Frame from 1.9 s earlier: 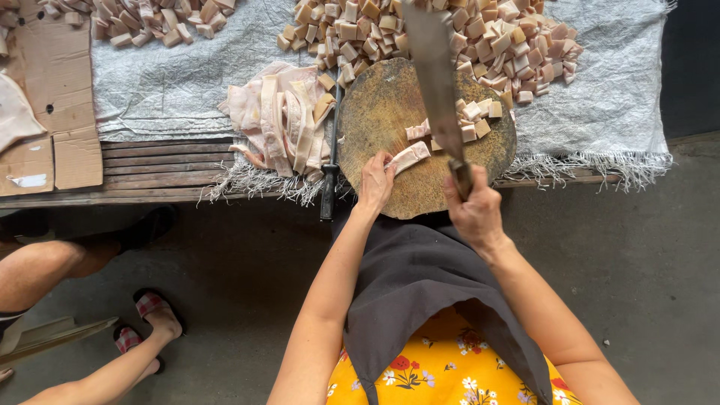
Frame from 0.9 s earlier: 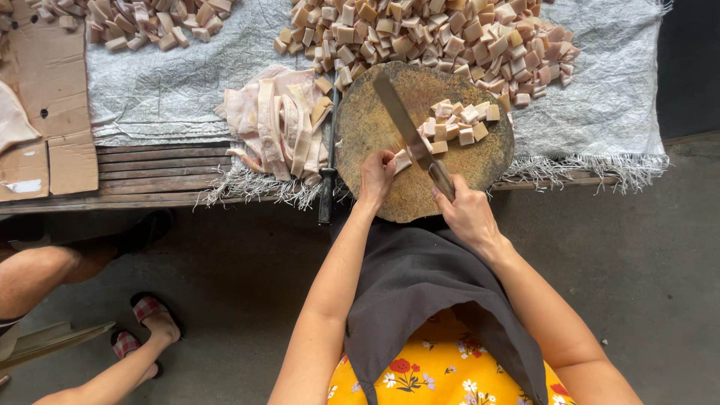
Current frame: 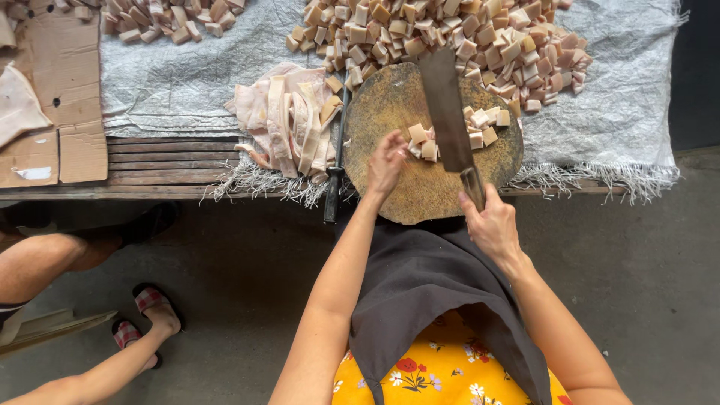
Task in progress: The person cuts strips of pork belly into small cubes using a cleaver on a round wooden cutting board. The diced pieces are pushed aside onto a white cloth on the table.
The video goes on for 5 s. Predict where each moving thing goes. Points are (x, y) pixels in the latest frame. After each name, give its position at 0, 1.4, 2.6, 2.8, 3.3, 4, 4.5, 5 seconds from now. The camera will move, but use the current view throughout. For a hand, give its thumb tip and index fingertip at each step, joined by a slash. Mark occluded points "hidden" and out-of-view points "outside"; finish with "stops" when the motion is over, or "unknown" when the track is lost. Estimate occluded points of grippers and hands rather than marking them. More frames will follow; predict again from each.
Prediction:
metal cleaver: (450, 121) (469, 133) (460, 90) (428, 137) (477, 89) (425, 126) (469, 115) (430, 136)
small bunch of pork cubes: (477, 127) (500, 126) (485, 122) stops
left hand: (402, 148)/(400, 134) (379, 174)/(375, 169) (385, 166)/(381, 166) (387, 165)/(383, 164) (397, 159)/(392, 159) (402, 159)/(396, 159) (393, 167)/(389, 161) (391, 167)/(388, 163)
right hand: (461, 196)/(470, 190) (477, 188)/(486, 190) (470, 180)/(483, 177) (447, 190)/(464, 185) (473, 179)/(484, 180) (444, 191)/(459, 189) (479, 179)/(487, 182) (450, 195)/(465, 194)

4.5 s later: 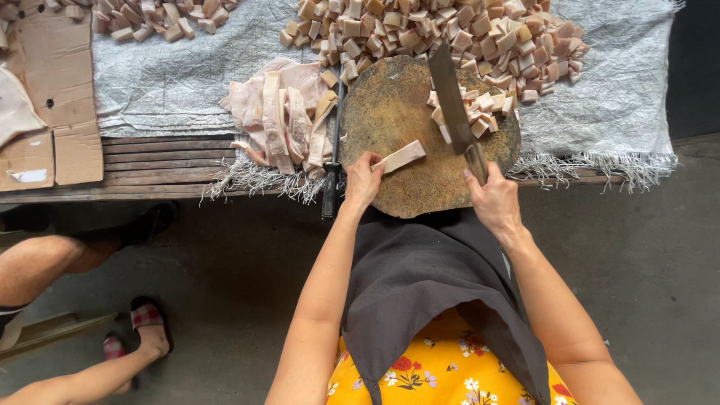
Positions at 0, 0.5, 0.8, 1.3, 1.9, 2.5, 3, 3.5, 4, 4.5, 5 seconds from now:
metal cleaver: (454, 109) (417, 132) (442, 87) (426, 111) (416, 110) (412, 124) (415, 162) (437, 134) (439, 131) (418, 103) (439, 82)
pork belly strip: hidden hidden hidden hidden hidden hidden hidden (288, 117) (393, 148) (396, 158) (394, 159)
small bunch of pork cubes: (475, 111) (475, 111) (475, 111) (475, 111) (475, 111) (475, 111) (475, 111) (447, 117) (452, 115) stops
left hand: (382, 165)/(378, 158) (380, 164)/(377, 160) (390, 162)/(387, 156) (390, 159)/(387, 155) (387, 158)/(388, 153) (373, 154)/(370, 147) (319, 158)/(302, 153) (289, 123)/(290, 130) (364, 151)/(362, 143) (364, 172)/(357, 166) (366, 172)/(363, 169)
right hand: (467, 173)/(475, 175) (439, 189)/(454, 188) (454, 175)/(467, 170) (448, 181)/(459, 177) (442, 186)/(453, 179) (436, 190)/(448, 189) (447, 215)/(457, 216) (454, 191)/(469, 191) (455, 186)/(468, 191) (446, 183)/(456, 176) (449, 175)/(459, 176)

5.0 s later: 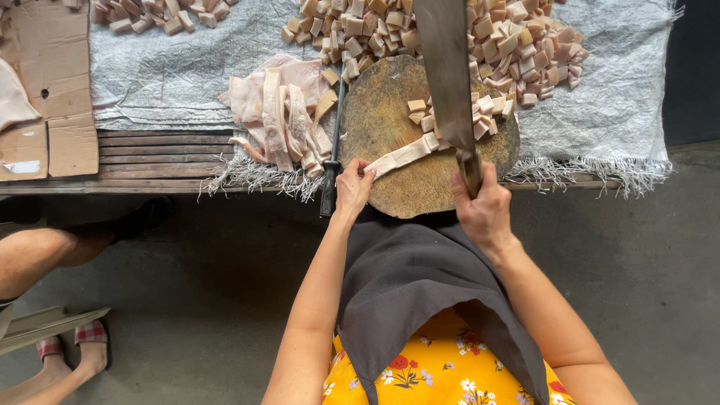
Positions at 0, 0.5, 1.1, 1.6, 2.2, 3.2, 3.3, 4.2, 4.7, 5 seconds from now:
metal cleaver: (450, 81) (446, 90) (445, 102) (421, 129) (420, 133) (413, 143) (400, 161) (448, 133) (426, 107) (426, 132)
pork belly strip: hidden hidden hidden hidden hidden (326, 107) (326, 107) (402, 152) (396, 157) (385, 163)
left hand: (371, 170)/(368, 166) (376, 168)/(371, 164) (383, 161)/(379, 157) (388, 157)/(384, 153) (398, 156)/(395, 154) (329, 132)/(319, 120) (324, 132)/(312, 120) (385, 153)/(385, 150) (368, 166)/(360, 162) (365, 169)/(359, 166)
right hand: (456, 175)/(465, 177) (460, 175)/(472, 172) (461, 176)/(472, 172) (444, 187)/(455, 187) (441, 191)/(452, 189) (442, 210)/(449, 205) (432, 217)/(442, 212) (467, 191)/(479, 193) (446, 181)/(456, 177) (451, 186)/(463, 184)

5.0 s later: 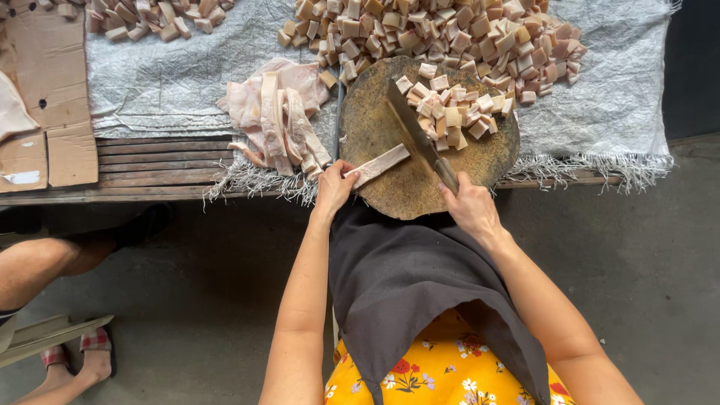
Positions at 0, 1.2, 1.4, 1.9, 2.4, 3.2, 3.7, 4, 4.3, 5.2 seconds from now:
metal cleaver: (416, 133) (418, 131) (438, 79) (417, 115) (401, 132) (405, 128) (524, 113) (511, 108) (507, 67) (530, 60)
pork belly strip: (378, 165) (388, 158) (393, 152) (390, 155) (399, 153) (393, 162) hidden hidden hidden hidden
small bunch of pork cubes: (457, 107) (457, 107) (457, 107) (457, 107) (457, 107) (457, 107) (464, 96) (486, 74) outside hidden
left hand: (358, 172)/(352, 169) (378, 159)/(374, 155) (380, 158)/(378, 153) (383, 155)/(379, 151) (386, 156)/(384, 154) (395, 168)/(392, 158) (441, 150)/(406, 122) (474, 142)/(455, 99) (454, 60)/(483, 29) (454, 87)/(473, 80)
right hand: (444, 186)/(456, 183) (441, 185)/(454, 187) (453, 177)/(465, 171) (442, 182)/(453, 180) (430, 190)/(441, 192) (429, 184)/(440, 190) (510, 168)/(525, 172) (494, 171)/(502, 177) (495, 130)/(507, 134) (515, 130)/(519, 134)

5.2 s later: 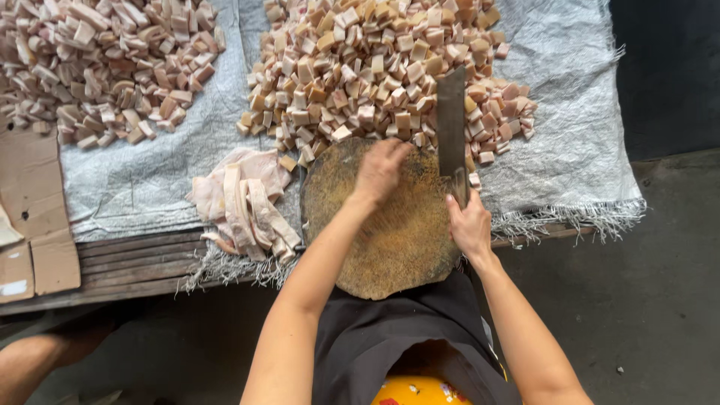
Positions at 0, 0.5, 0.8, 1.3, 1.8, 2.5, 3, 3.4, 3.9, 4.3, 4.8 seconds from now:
metal cleaver: (452, 129) (456, 185) (451, 189) (431, 207) (429, 200) (432, 196) (407, 195) (391, 207) (403, 179) (403, 174) (394, 192)
pork belly strip: hidden hidden hidden (246, 214) (274, 175) (354, 191) (381, 220) (379, 224) (381, 219) (376, 218) (374, 220)
left hand: (391, 154)/(409, 145) (376, 144)/(380, 133) (265, 225)/(239, 214) (252, 224)/(258, 224) (268, 191)/(261, 169) (354, 219)/(353, 213) (354, 230)/(352, 224) (350, 234)/(349, 226) (360, 227)/(358, 220) (360, 223)/(358, 216) (365, 223)/(362, 216)
right hand: (450, 199)/(457, 199) (457, 252)/(468, 246) (454, 250)/(469, 243) (443, 267)/(459, 260) (440, 260)/(455, 254) (441, 260)/(455, 251) (429, 261)/(442, 247) (413, 262)/(427, 246) (421, 259)/(432, 248) (429, 254)/(440, 239) (420, 258)/(429, 251)

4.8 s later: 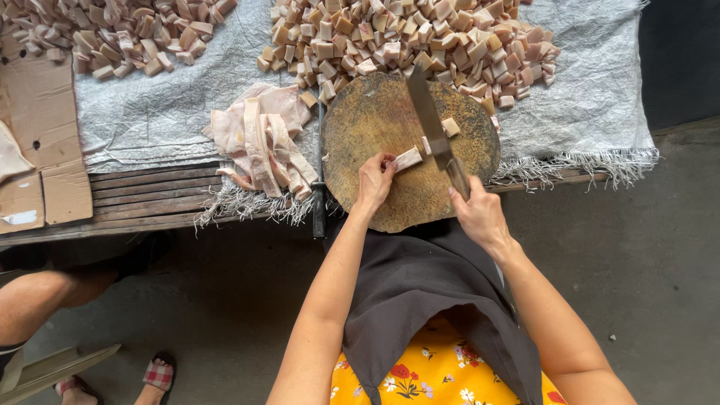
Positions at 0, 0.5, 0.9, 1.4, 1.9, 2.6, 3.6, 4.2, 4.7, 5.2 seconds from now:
metal cleaver: (431, 124) (411, 135) (407, 128) (401, 122) (438, 147) (452, 135) (429, 133) (418, 134) (432, 109) (445, 82)
long pork belly strip: (254, 144) (254, 144) (254, 144) (254, 144) (256, 141) (252, 119) (395, 161) (391, 163) (397, 160) (401, 155)
left hand: (394, 162)/(392, 157) (395, 161)/(392, 157) (392, 156)/(391, 149) (337, 168)/(329, 151) (276, 169)/(252, 166) (252, 105)/(242, 82) (361, 173)/(354, 170) (364, 171)/(360, 169) (373, 168)/(367, 164) (375, 167)/(369, 164)
right hand: (452, 189)/(460, 186) (434, 193)/(446, 185) (429, 195)/(440, 185) (429, 198)/(438, 191) (459, 202)/(469, 197) (463, 197)/(476, 193) (445, 187)/(459, 180) (437, 190)/(453, 184) (446, 183)/(458, 179) (453, 177)/(464, 178)

